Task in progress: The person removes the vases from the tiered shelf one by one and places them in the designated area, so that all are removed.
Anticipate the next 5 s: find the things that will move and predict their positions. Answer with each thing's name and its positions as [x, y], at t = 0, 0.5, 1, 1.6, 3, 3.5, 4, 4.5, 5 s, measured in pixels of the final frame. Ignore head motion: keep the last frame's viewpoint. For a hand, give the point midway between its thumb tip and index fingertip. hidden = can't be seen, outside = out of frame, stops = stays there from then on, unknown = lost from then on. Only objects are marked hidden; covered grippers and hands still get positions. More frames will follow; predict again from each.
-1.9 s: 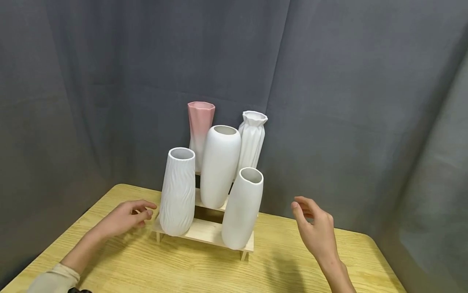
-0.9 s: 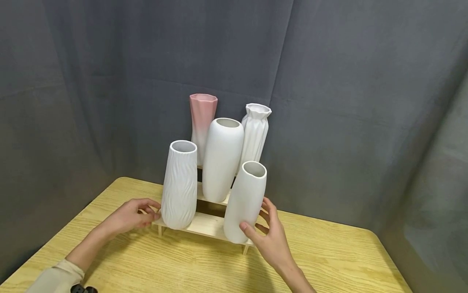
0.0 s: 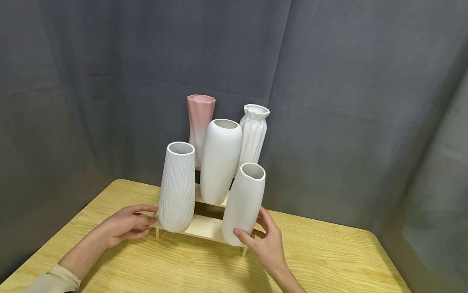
small smooth white vase: [244, 205] [244, 207] [246, 206] [259, 198] [291, 186] [294, 187] [297, 192] [311, 195] [331, 200]
right hand: [244, 212] [245, 212] [246, 213] [257, 206] [283, 196] [286, 196] [292, 199] [304, 201] [323, 205]

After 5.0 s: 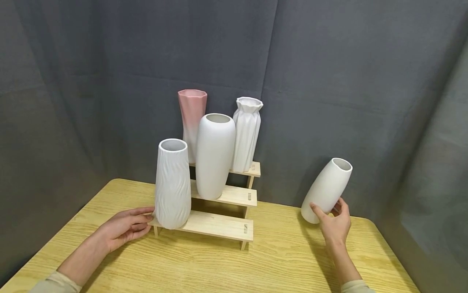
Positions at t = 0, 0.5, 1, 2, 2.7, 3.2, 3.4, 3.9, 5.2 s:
small smooth white vase: [327, 190] [350, 193] [357, 198] stops
right hand: [320, 196] [342, 198] [349, 204] [357, 205] [355, 191] [324, 183] [310, 183] [271, 188] [184, 201]

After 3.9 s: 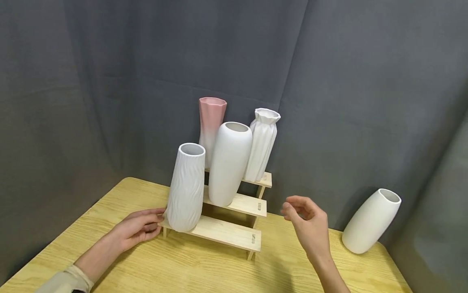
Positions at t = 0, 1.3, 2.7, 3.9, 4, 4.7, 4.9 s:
right hand: [283, 199] [195, 205] [190, 202] [190, 205] [190, 205] [194, 205] [194, 205]

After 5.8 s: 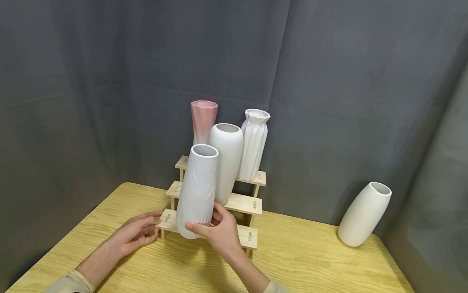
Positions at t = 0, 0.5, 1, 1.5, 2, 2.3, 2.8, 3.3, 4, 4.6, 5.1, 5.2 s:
white vase with wavy texture: [198, 191] [210, 196] [221, 203] [238, 205] [248, 202] [257, 195] [284, 183] [308, 180] [318, 189] [334, 198] [336, 203] [335, 203]
right hand: [198, 208] [210, 212] [222, 217] [235, 220] [244, 217] [252, 211] [273, 201] [295, 197] [308, 203] [321, 210] [321, 214] [320, 214]

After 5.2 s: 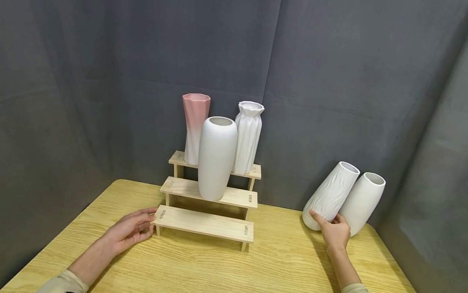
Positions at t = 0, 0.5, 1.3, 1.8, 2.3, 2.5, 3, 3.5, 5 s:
right hand: [316, 207] [315, 208] [324, 201] [327, 189] [310, 184] [303, 184] [275, 186] [240, 183] [217, 174]

